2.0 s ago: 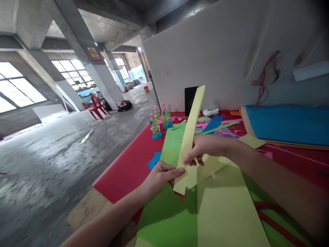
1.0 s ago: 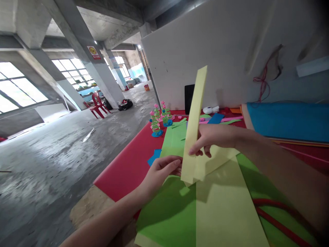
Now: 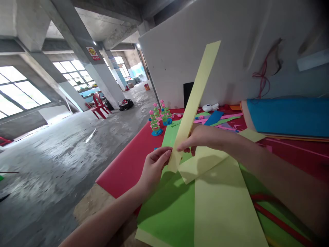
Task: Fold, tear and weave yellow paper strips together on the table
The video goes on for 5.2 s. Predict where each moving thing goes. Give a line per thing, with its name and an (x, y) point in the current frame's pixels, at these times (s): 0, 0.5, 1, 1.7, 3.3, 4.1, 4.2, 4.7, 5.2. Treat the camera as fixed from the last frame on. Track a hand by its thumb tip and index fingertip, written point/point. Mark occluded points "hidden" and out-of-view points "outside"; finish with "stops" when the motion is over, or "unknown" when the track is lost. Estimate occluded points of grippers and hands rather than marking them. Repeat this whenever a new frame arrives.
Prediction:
long folded yellow paper strip: (193, 106) (205, 101) (211, 102) (211, 103) (208, 104) (182, 105) (178, 112) (177, 124) (180, 117)
left hand: (170, 151)/(173, 148) (162, 146)/(163, 146) (161, 145)/(163, 145) (163, 145)/(165, 143) (160, 144)/(162, 144) (167, 148)/(175, 149) (167, 148)/(175, 149) (167, 148)/(175, 150) (173, 156)/(182, 157)
right hand: (179, 150)/(179, 149) (168, 146)/(168, 147) (170, 141)/(173, 142) (171, 140)/(172, 140) (175, 126)/(179, 125) (162, 147)/(162, 145) (160, 145)/(161, 145) (170, 129)/(171, 129) (171, 126)/(172, 125)

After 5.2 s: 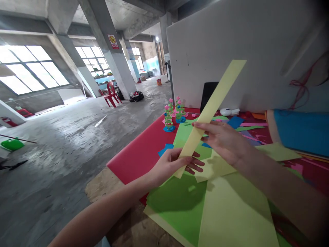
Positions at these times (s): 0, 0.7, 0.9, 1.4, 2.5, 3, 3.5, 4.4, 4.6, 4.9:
long folded yellow paper strip: (207, 115) (188, 136) (204, 140) (198, 148) (210, 142) (214, 153) (210, 153) (217, 170) (216, 170) (214, 170)
left hand: (194, 155)/(202, 157) (189, 148)/(195, 157) (197, 158)/(201, 169) (196, 156)/(203, 166) (197, 160)/(205, 177) (198, 165)/(202, 181) (188, 166)/(187, 181) (199, 175)/(193, 188) (199, 177)/(193, 189) (196, 173)/(190, 186)
right hand: (194, 123)/(196, 123) (178, 141)/(181, 144) (211, 112)/(214, 111) (217, 100)/(214, 100) (233, 96)/(215, 106) (291, 68)/(265, 81) (191, 162)/(190, 167) (253, 165)/(248, 164) (285, 162)/(280, 159) outside

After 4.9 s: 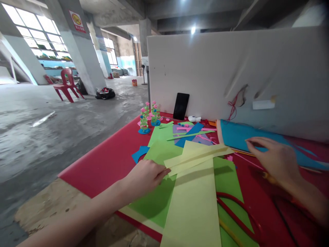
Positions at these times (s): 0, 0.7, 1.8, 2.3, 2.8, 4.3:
long folded yellow paper strip: (181, 166) (176, 172) (176, 173) (179, 169) (179, 177) (181, 171)
left hand: (168, 170)/(162, 183) (173, 174)/(177, 172) (170, 169)/(174, 170) (170, 168)/(171, 170) (174, 174)/(177, 177) (170, 173)/(179, 173)
right hand: (245, 144)/(245, 143) (183, 174)/(181, 180) (185, 176)/(180, 181) (192, 172)/(189, 180) (187, 181)/(179, 185) (191, 171)/(186, 172)

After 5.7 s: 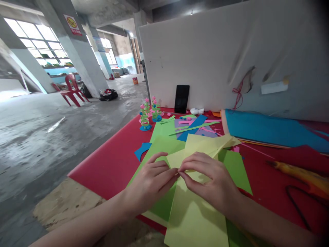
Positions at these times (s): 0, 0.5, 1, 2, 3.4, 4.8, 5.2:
long folded yellow paper strip: (178, 171) (180, 154) (172, 150) (180, 171) (179, 162) (181, 159) (175, 151)
left hand: (175, 175)/(179, 176) (168, 164)/(173, 165) (156, 155)/(162, 154) (173, 173)/(180, 173) (169, 167)/(175, 165) (169, 163)/(177, 162) (164, 157)/(169, 157)
right hand: (184, 171)/(181, 173) (198, 148)/(196, 150) (214, 133)/(213, 133) (180, 174)/(179, 175) (189, 163)/(183, 164) (195, 159)/(191, 162) (212, 136)/(208, 135)

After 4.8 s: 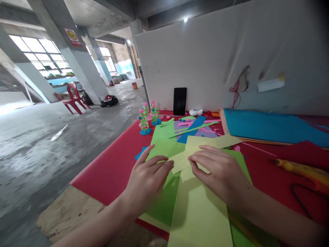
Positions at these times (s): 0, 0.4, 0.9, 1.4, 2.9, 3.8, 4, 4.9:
long folded yellow paper strip: (180, 162) (174, 154) (167, 161) (179, 171) (180, 170) (182, 168) (183, 173) (185, 178)
left hand: (169, 167)/(177, 165) (163, 161)/(168, 160) (167, 160)/(171, 161) (178, 171)/(183, 177) (183, 177)/(184, 176) (182, 182)/(189, 181) (180, 178)/(188, 179) (185, 189)/(187, 191)
right hand: (194, 161)/(190, 165) (211, 137)/(207, 136) (206, 140)/(201, 136) (184, 172)/(176, 160) (185, 162)/(178, 159) (189, 161)/(181, 154) (191, 164)/(182, 158) (199, 141)/(199, 145)

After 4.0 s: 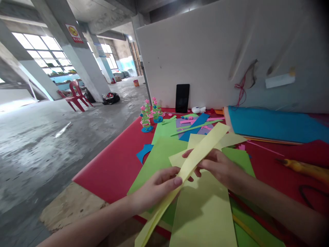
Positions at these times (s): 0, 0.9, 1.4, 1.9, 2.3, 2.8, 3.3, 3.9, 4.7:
long folded yellow paper strip: (185, 172) (188, 177) (188, 180) (204, 160) (196, 125) (164, 136) (162, 142) (159, 143) (211, 131)
left hand: (182, 177)/(191, 178) (187, 188)/(189, 191) (185, 196)/(195, 186) (185, 193)/(191, 198) (119, 125)/(125, 141) (215, 138)/(224, 118) (217, 142)/(217, 132) (219, 145)/(218, 143) (199, 133)/(192, 145)
right hand: (194, 162)/(184, 157) (203, 139)/(203, 143) (200, 147)/(202, 154) (245, 111)/(243, 116) (253, 106)/(251, 108) (219, 131)/(212, 126) (222, 134)/(223, 129) (224, 139)/(224, 136) (290, 96)/(289, 102)

